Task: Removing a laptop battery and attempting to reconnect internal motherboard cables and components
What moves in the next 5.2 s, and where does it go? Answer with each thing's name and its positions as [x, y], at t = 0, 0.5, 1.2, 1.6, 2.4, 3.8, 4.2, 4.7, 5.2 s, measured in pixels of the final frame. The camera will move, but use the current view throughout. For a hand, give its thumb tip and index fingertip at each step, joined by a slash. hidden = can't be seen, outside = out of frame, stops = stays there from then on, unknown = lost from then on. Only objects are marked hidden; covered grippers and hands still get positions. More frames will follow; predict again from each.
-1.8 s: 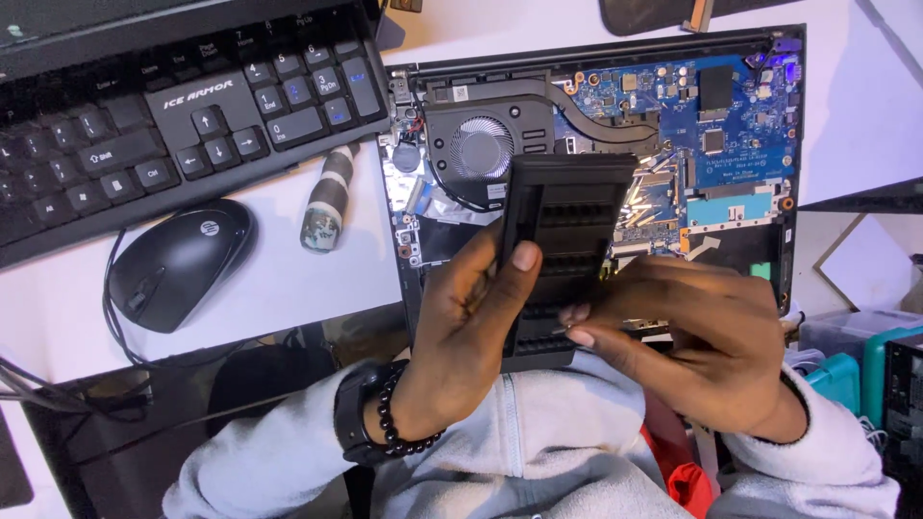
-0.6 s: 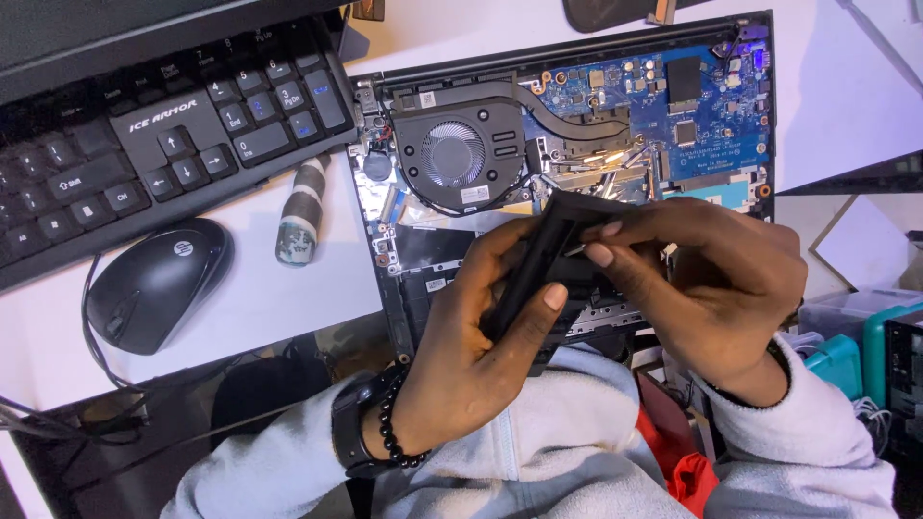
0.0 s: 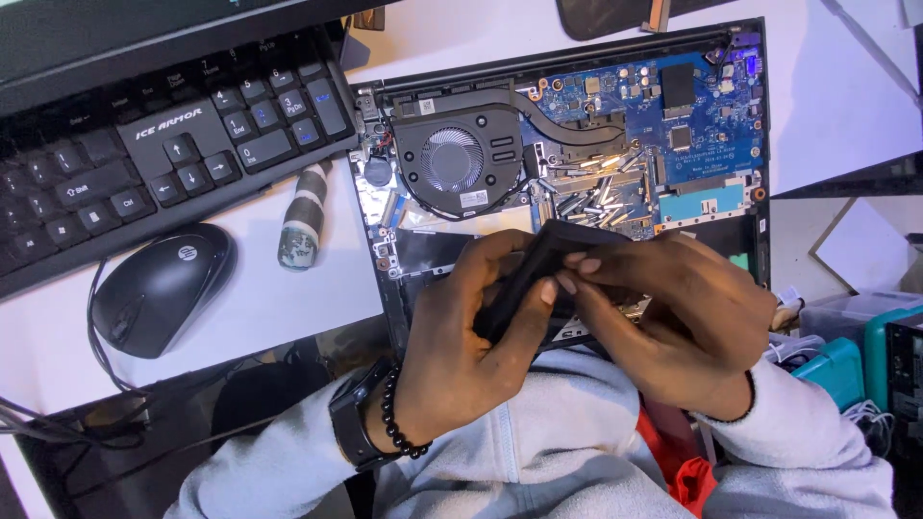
black screwdriver bit holder tray: [539, 277] [546, 318] [557, 330] [547, 331] [537, 271] [517, 236] [533, 236] [537, 235] [535, 245]
small silver screwdriver bit: [567, 263] [564, 271] hidden hidden hidden hidden [572, 251] [541, 255] hidden
left hand: [547, 294]/[536, 244] [550, 292]/[547, 248] [578, 340]/[579, 302] [569, 346]/[568, 299] [532, 262]/[513, 179] [502, 251]/[454, 152] [516, 264]/[483, 177] [536, 266]/[515, 178] [533, 273]/[522, 201]
right hand: [575, 274]/[597, 275] [599, 297]/[619, 263] [613, 351]/[603, 323] [629, 346]/[604, 330] [718, 176]/[681, 176] [675, 206]/[663, 219] [590, 251]/[575, 248] [562, 249]/[557, 240] [534, 257]/[549, 240]

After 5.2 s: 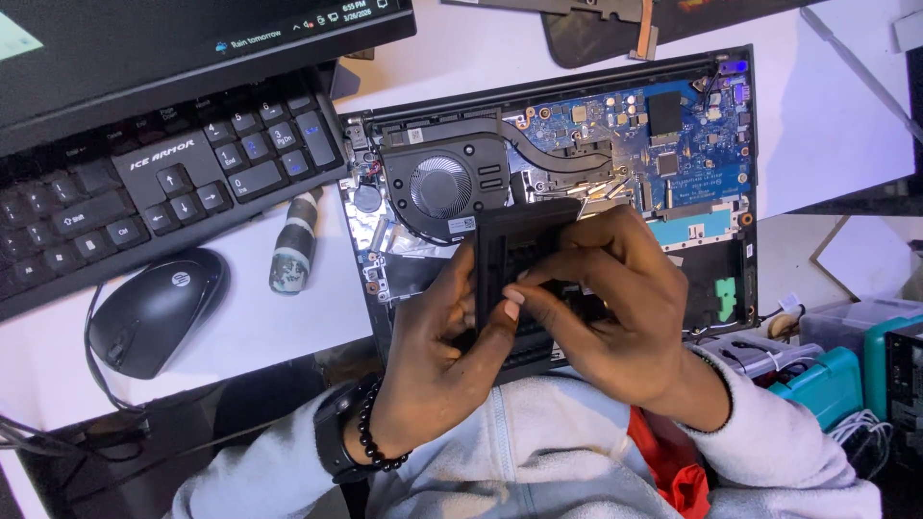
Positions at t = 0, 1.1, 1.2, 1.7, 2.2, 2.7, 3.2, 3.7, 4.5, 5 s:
black screwdriver bit holder tray: [516, 274] [471, 269] [471, 267] [468, 251] [472, 244] [471, 234] [473, 237] [468, 239] [480, 245] [480, 253]
small silver screwdriver bit: hidden [453, 252] [454, 250] [452, 239] [456, 240] [455, 232] [453, 235] [451, 236] [460, 234] [463, 241]
left hand: [514, 302]/[505, 229] [461, 273]/[433, 187] [461, 273]/[431, 186] [461, 254]/[432, 178] [464, 253]/[435, 183] [464, 243]/[435, 176] [462, 248]/[434, 181] [461, 250]/[430, 179] [462, 272]/[424, 170] [470, 262]/[426, 176]
right hand: [515, 287]/[529, 270] [614, 262]/[603, 248] [591, 264]/[585, 247] [618, 259]/[612, 230] [582, 287]/[574, 243] [622, 256]/[622, 227] [651, 243]/[630, 234] [612, 238]/[622, 222] [652, 255]/[616, 244] [620, 236]/[588, 234]

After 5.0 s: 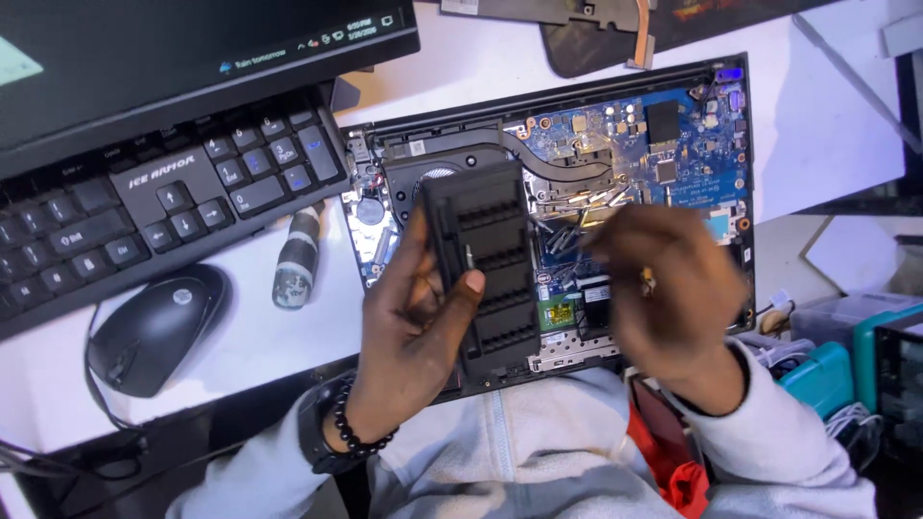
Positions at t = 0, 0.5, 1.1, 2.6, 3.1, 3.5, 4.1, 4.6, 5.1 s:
black screwdriver bit holder tray: [486, 268] [288, 224] [347, 232] [490, 269] [491, 276] [453, 279] [480, 273] [474, 262] [472, 253]
small silver screwdriver bit: [469, 257] [265, 222] [325, 237] [475, 278] [466, 285] [433, 270] [463, 270] [461, 266] [455, 260]
small silver screwdriver bit: hidden hidden hidden [481, 277] [473, 285] [444, 268] [474, 269] [473, 266] [467, 261]
left hand: [476, 278]/[430, 192] [288, 243]/[206, 129] [346, 255]/[243, 149] [490, 294]/[445, 194] [481, 303]/[447, 208] [453, 284]/[405, 188] [474, 292]/[443, 196] [466, 278]/[419, 189] [462, 270]/[411, 183]
right hand: [625, 252]/[594, 250] [578, 248]/[577, 234] [484, 300]/[475, 294] [492, 280]/[548, 231] [491, 289]/[516, 181] [710, 242]/[766, 175] [645, 247]/[655, 232] [614, 256]/[634, 246] [608, 241]/[606, 228]

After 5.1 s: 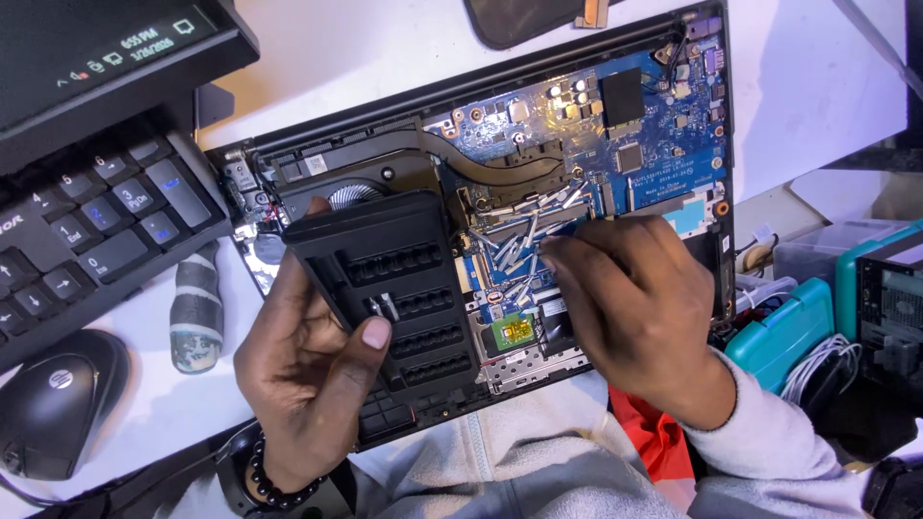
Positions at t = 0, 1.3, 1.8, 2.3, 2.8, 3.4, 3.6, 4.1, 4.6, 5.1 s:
black screwdriver bit holder tray: [395, 296] [394, 297] [394, 297] [395, 296] [414, 298] [416, 306] [410, 316] [400, 310] [400, 312] [383, 295]
small silver screwdriver bit: [375, 307] [377, 304] [378, 305] [378, 303] [394, 303] [403, 306] [397, 314] [387, 311] [377, 303] [355, 294]
small silver screwdriver bit: [389, 306] [391, 304] [393, 303] [392, 301] [406, 299] [412, 302] [406, 312] [396, 309] [389, 299] [371, 291]
small silver screwdriver bit: hidden hidden hidden hidden [598, 275] [422, 330] [414, 330] [392, 331] [404, 297] [386, 294]
left hand: [380, 324]/[311, 213] [383, 321]/[311, 216] [383, 321]/[313, 214] [382, 321]/[312, 212] [407, 328]/[333, 211] [415, 324]/[341, 214] [420, 333]/[341, 216] [417, 328]/[354, 220] [404, 316]/[320, 223] [368, 308]/[278, 210]
right hand: [559, 256]/[556, 241] [572, 311]/[537, 293] [564, 256]/[550, 237] [551, 245]/[526, 236] [616, 275]/[617, 267] [462, 310]/[431, 312] [480, 293]/[424, 295] [411, 331]/[425, 335] [602, 242]/[664, 242] [566, 271]/[563, 254]

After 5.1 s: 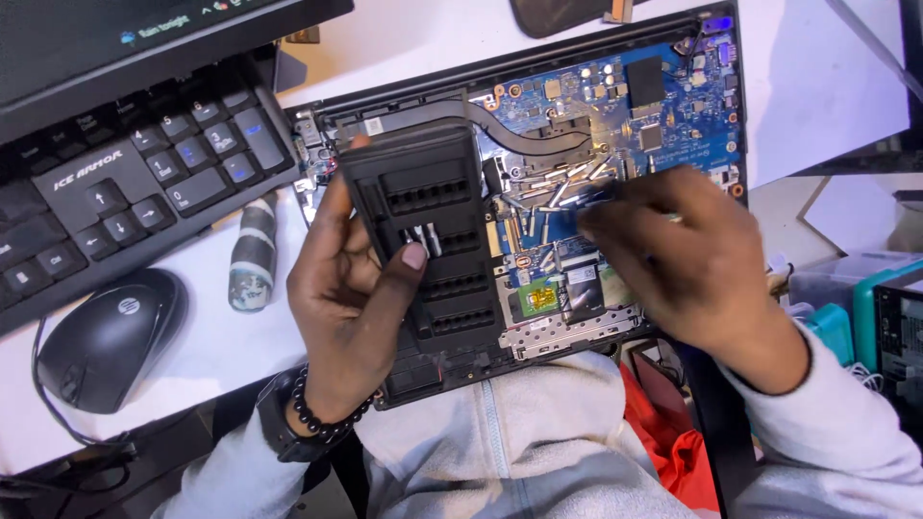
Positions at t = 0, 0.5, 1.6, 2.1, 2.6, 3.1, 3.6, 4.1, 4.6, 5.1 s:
black screwdriver bit holder tray: [430, 239] [429, 240] [458, 281] [449, 290] [446, 300] [455, 276] [452, 272] [449, 278] [450, 279] [454, 286]
small silver screwdriver bit: [405, 236] [409, 235] hidden hidden hidden hidden [435, 273] hidden hidden hidden
small silver screwdriver bit: [420, 235] [420, 236] hidden hidden hidden [448, 276] [446, 272] [442, 274] [443, 278] [447, 288]
small silver screwdriver bit: [433, 239] [433, 238] [462, 273] [460, 277] [454, 290] [458, 276] [456, 271] [453, 274] [453, 278] [455, 286]
left hand: [417, 248]/[345, 157] [417, 247]/[352, 151] [444, 254]/[419, 163] [442, 250]/[429, 177] [442, 253]/[430, 205] [436, 249]/[417, 174] [431, 250]/[409, 181] [429, 251]/[412, 181] [436, 258]/[412, 186] [439, 268]/[413, 188]
right hand: [596, 230]/[593, 215] [557, 206]/[566, 206] [487, 205]/[463, 217] [443, 220]/[444, 230] [440, 243]/[435, 213] [605, 212]/[632, 183] [616, 222]/[629, 215] [527, 228]/[552, 217] [540, 219]/[561, 214] [606, 231]/[604, 231]

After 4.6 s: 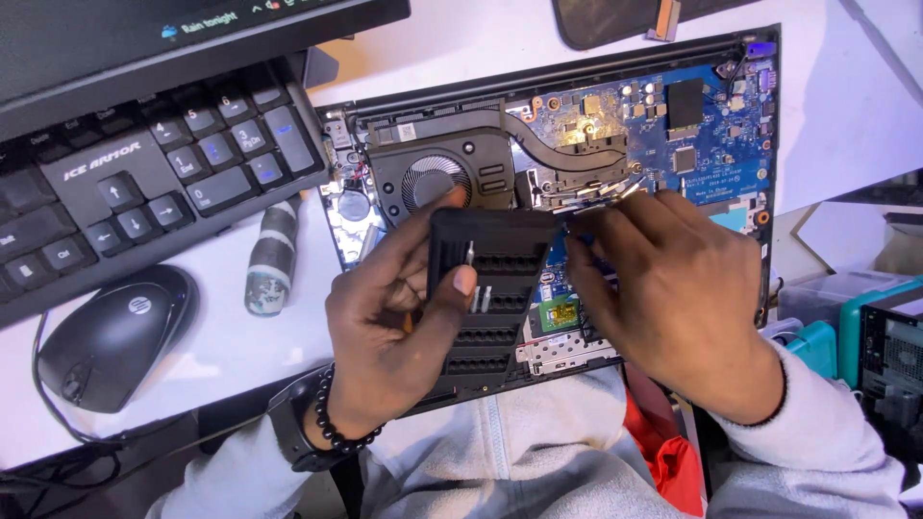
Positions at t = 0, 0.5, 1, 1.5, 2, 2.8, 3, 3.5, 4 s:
black screwdriver bit holder tray: [483, 300] [489, 309] [492, 310] [488, 299] [487, 290] [501, 251] [500, 242] [508, 245] [501, 247]
small silver screwdriver bit: [476, 298] [481, 310] [484, 311] [482, 298] [483, 290] [492, 258] [494, 251] [503, 255] [494, 254]
small silver screwdriver bit: [486, 298] [490, 309] [495, 310] [494, 299] [493, 288] [504, 255] [504, 248] [514, 252] [505, 251]
small silver screwdriver bit: [470, 254] [473, 267] [476, 266] [472, 254] [468, 248] [476, 211] [475, 204] [484, 208] [476, 207]
small silver screwdriver bit: hidden [608, 281] [608, 281] [608, 281] [611, 278] [501, 322] [492, 316] [498, 303] [488, 300]
left hand: [471, 278]/[448, 201] [474, 289]/[451, 205] [475, 289]/[452, 206] [470, 279]/[445, 198] [473, 278]/[426, 184] [475, 305]/[406, 161] [488, 312]/[408, 156] [494, 314]/[416, 163] [491, 305]/[411, 162]
right hand: [570, 238]/[591, 234] [645, 260]/[641, 258] [660, 332]/[657, 340] [700, 257]/[701, 251] [634, 271]/[651, 263] [513, 326]/[515, 310] [503, 320]/[505, 304] [504, 299]/[516, 300] [521, 335]/[507, 322]

